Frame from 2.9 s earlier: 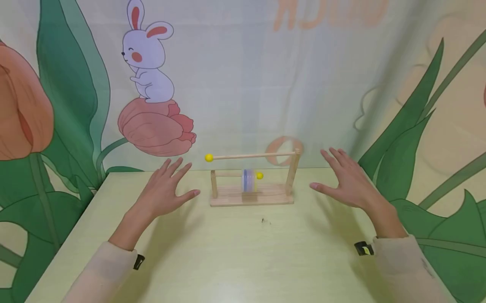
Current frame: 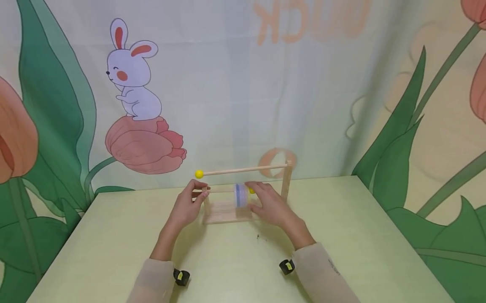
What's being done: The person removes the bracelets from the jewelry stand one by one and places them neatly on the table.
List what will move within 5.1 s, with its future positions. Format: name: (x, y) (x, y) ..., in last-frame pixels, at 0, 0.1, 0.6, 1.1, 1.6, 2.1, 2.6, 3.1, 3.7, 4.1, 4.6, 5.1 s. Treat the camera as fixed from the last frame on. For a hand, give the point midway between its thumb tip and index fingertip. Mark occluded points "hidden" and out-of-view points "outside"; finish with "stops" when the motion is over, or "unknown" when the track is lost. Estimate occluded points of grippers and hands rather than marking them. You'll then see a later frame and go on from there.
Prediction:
yellow bracelet: hidden hidden (248, 196) (248, 197) (248, 196) (249, 196) (250, 196) (254, 201) (244, 228) (227, 236) stops
right hand: (246, 191) (247, 191) (247, 191) (246, 192) (247, 191) (250, 190) (251, 193) (253, 197) (246, 218) (230, 226) (226, 226) (229, 229)

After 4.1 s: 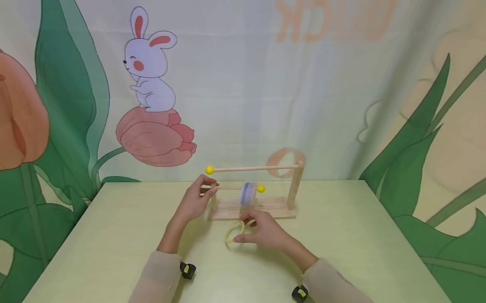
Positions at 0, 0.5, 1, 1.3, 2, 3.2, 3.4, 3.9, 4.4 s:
right hand: (238, 223) (234, 223) (236, 226) (237, 228) (237, 230) (241, 220) (244, 209) (257, 184) (261, 183)

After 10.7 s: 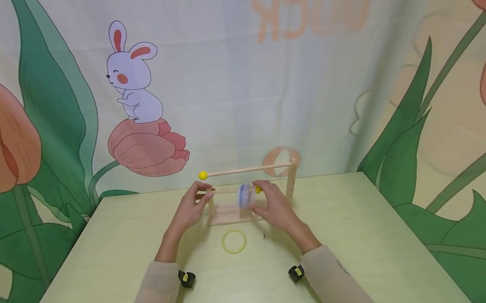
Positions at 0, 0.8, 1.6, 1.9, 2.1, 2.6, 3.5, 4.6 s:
translucent white bracelet: (253, 197) (255, 197) (256, 197) (256, 196) (256, 196) (257, 197) (257, 212) (258, 234)
right hand: (251, 191) (254, 191) (255, 193) (255, 193) (255, 194) (256, 194) (258, 205) (258, 225)

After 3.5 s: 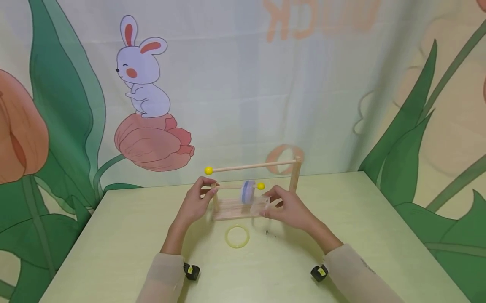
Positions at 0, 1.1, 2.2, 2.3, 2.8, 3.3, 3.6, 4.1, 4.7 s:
translucent white bracelet: (260, 208) (261, 229) (262, 234) stops
right hand: (261, 202) (262, 221) (262, 227) (262, 228) (262, 229) (261, 219) (260, 202) (257, 182) (258, 186)

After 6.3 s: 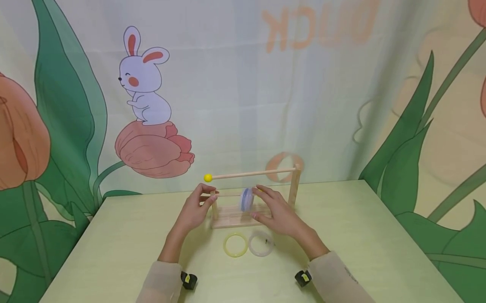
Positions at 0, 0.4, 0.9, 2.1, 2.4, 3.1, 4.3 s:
pale lavender bracelet: (251, 199) (251, 199) (251, 199) (250, 199) (251, 199) (259, 200) (282, 224)
right hand: (252, 198) (252, 198) (252, 198) (248, 194) (250, 194) (257, 195) (279, 216)

